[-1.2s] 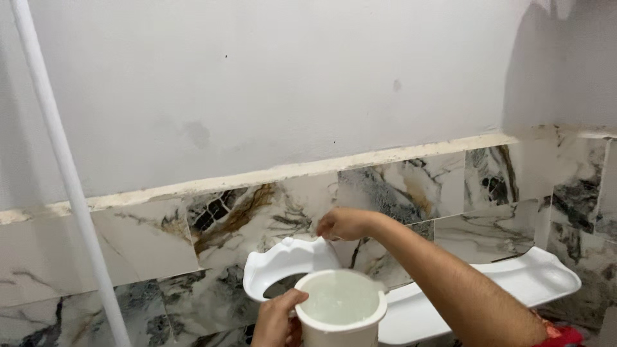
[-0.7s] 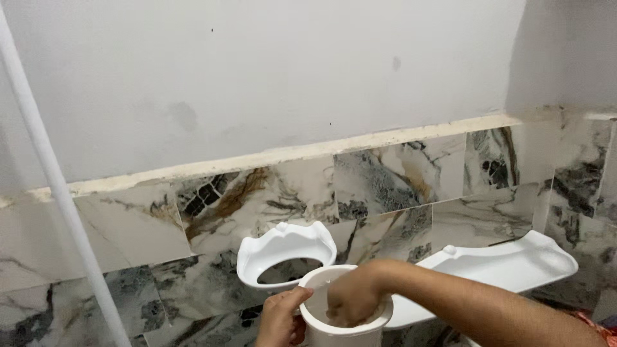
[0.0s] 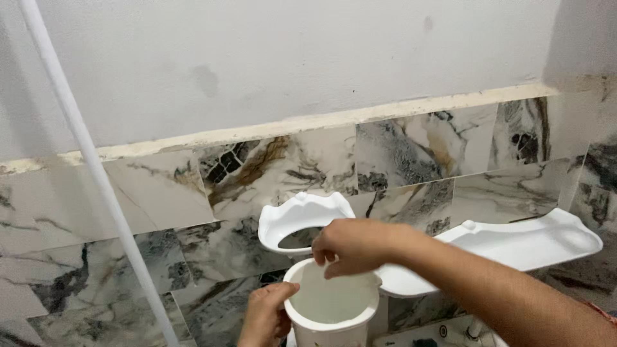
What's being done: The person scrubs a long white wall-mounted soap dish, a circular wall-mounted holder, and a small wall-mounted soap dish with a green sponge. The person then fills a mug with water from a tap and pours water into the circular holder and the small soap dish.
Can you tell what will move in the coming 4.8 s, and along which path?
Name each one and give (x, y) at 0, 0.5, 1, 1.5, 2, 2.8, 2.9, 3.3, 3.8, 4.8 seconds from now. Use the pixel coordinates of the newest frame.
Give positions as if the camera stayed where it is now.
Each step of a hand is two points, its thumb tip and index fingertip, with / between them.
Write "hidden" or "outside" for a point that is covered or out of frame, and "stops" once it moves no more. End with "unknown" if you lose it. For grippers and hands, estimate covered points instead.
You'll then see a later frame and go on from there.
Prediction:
white plastic mug with flower print: (332, 308) (295, 316) (272, 312) (276, 309) (267, 300) (273, 293) (275, 295) (294, 302) (315, 291) outside
left hand: (292, 284)/(297, 296) (256, 293)/(265, 277) (236, 289)/(254, 269) (243, 286)/(256, 269) (233, 281)/(245, 262) (241, 271)/(254, 256) (243, 272)/(256, 257) (266, 275)/(278, 262) (284, 267)/(296, 252) (276, 339)/(279, 322)
right hand: (328, 278)/(324, 266) (291, 274)/(282, 263) (267, 317)/(280, 314) (258, 239)/(260, 241) (256, 228)/(263, 239) (268, 222)/(275, 231) (276, 189)/(278, 195) (285, 247)/(283, 251) (309, 183)/(316, 196) (297, 342)/(307, 346)

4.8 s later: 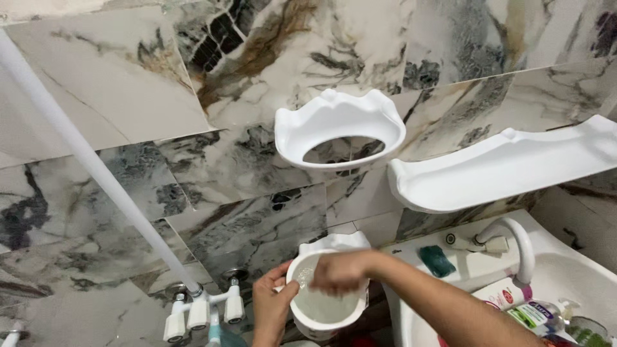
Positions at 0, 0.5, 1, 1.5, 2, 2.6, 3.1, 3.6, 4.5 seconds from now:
white plastic mug with flower print: (326, 297) (298, 286) (300, 286) (299, 292) (299, 298) (303, 295) (295, 298) (297, 296) (260, 306)
left hand: (295, 284)/(295, 264) (270, 279)/(270, 260) (272, 279)/(272, 260) (271, 286)/(272, 265) (271, 291)/(271, 271) (276, 286)/(275, 266) (268, 291)/(266, 272) (272, 290)/(268, 273) (231, 306)/(229, 284)
right hand: (321, 286)/(332, 290) (311, 225)/(311, 225) (308, 252)/(309, 260) (314, 244)/(309, 245) (293, 233)/(292, 234) (294, 281)/(302, 291) (303, 270)/(300, 269) (333, 257)/(338, 262) (360, 255)/(353, 245)

